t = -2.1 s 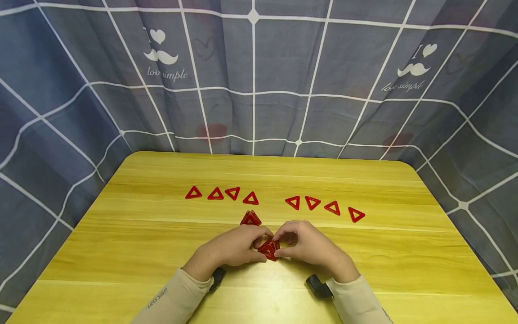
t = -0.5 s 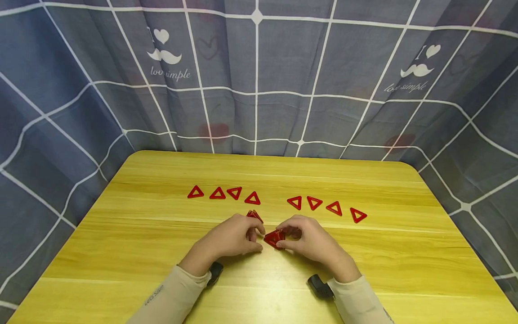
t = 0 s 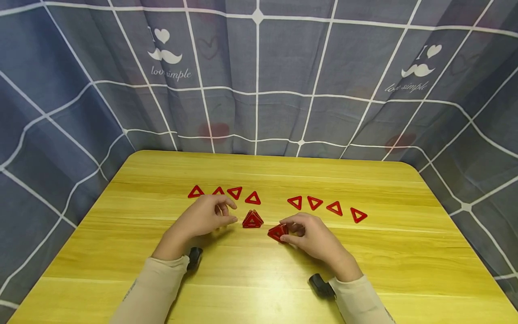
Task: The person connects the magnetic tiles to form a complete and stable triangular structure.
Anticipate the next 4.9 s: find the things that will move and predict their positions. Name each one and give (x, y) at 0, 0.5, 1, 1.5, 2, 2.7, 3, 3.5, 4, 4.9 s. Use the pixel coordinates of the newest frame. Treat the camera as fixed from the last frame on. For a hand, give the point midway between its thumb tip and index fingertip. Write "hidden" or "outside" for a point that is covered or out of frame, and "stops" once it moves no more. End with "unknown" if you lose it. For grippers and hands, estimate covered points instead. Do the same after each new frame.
red triangular magnetic tile: (196, 192) (196, 192) (196, 192) (197, 191) (197, 192) (216, 199) (237, 215) (262, 245) (267, 261) (267, 261)
left hand: (233, 217) (203, 195) (196, 191) (196, 191) (195, 192) (214, 200) (236, 218) (261, 250) (265, 266) (262, 263)
right hand: (278, 234) (279, 234) (278, 234) (278, 234) (278, 234) (278, 234) (278, 233) (278, 233) (279, 233) (299, 224)

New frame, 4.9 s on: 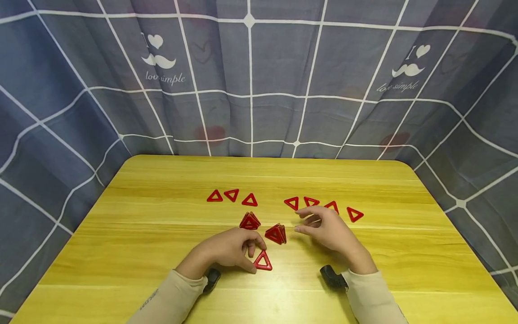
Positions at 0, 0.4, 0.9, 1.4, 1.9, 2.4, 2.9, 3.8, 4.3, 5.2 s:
red triangular magnetic tile: (355, 214) (355, 214) (355, 214) (354, 214) (353, 216) (342, 213) (309, 235) (275, 255) (269, 258) (266, 259)
left hand: (258, 265) (258, 266) (259, 267) (259, 267) (259, 267) (259, 266) (259, 266) (259, 266) (259, 265) (221, 209)
right hand: (295, 224) (330, 213) (349, 214) (350, 217) (349, 218) (338, 217) (308, 239) (274, 261) (269, 263) (264, 267)

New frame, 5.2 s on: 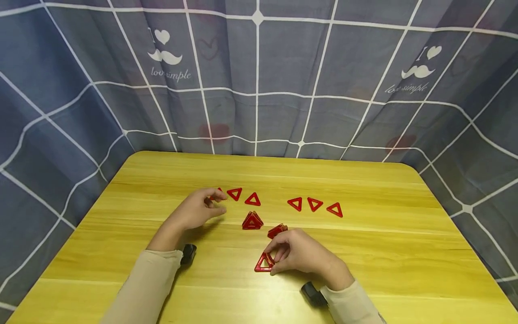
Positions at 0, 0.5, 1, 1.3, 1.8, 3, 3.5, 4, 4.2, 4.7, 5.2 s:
red triangular magnetic tile: (218, 193) (218, 193) (217, 196) (219, 199) (241, 231) (259, 258) stops
left hand: (224, 208) (218, 195) (217, 199) (219, 204) (239, 238) (257, 264) stops

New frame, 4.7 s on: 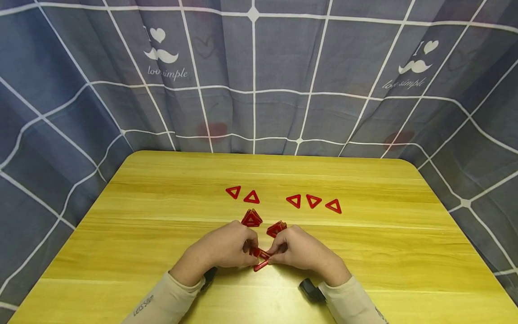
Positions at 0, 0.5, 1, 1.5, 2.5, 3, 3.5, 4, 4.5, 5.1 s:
red triangular magnetic tile: (333, 205) (333, 205) (333, 205) (333, 205) (334, 206) (332, 212) (316, 226) (298, 242) (278, 254) (269, 255)
left hand: (253, 261) (256, 264) (253, 264) (260, 263) (265, 266) (264, 265) (264, 262) (263, 261) stops
right hand: (266, 264) (267, 263) (269, 255) (296, 234) (330, 208) (328, 216) (313, 230) (294, 247) (274, 262) (267, 261)

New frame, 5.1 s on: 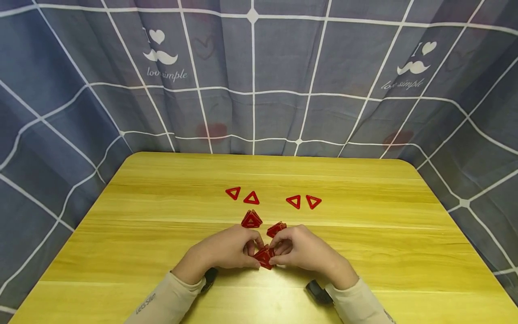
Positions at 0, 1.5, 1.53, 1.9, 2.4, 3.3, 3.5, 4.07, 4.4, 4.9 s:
red triangular magnetic tile: (265, 260) (264, 254) (265, 254) (264, 254) (265, 253) (269, 244) stops
red triangular magnetic tile: (264, 253) (264, 248) (264, 248) (264, 248) (265, 246) (268, 239) stops
red triangular magnetic tile: (260, 257) (260, 252) (260, 252) (260, 252) (261, 251) (266, 243) stops
red triangular magnetic tile: (270, 256) (269, 252) (269, 252) (269, 252) (270, 249) (273, 242) stops
red triangular magnetic tile: (234, 193) (234, 193) (234, 193) (234, 195) (232, 198) (261, 268) stops
left hand: (260, 262) (233, 194) (234, 194) (234, 196) (230, 199) (258, 273) stops
right hand: (267, 262) (265, 253) (265, 253) (265, 252) (265, 251) (268, 243) (268, 242) (286, 229) (310, 213) (311, 201)

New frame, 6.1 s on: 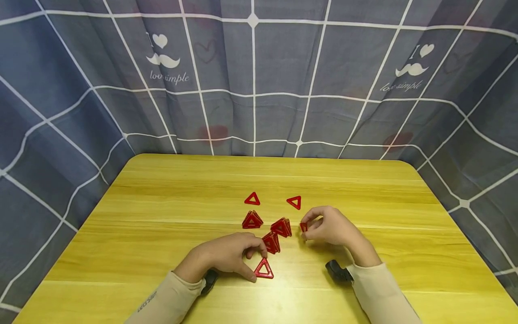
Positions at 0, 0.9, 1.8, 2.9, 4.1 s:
red triangular magnetic tile: (304, 229) (280, 266) (276, 269) stops
red triangular magnetic tile: (253, 199) (253, 199) (253, 199) (252, 199) (251, 221)
left hand: (259, 274) (261, 274) (260, 274) (252, 201) (250, 227)
right hand: (302, 234) (278, 275) (275, 277) stops

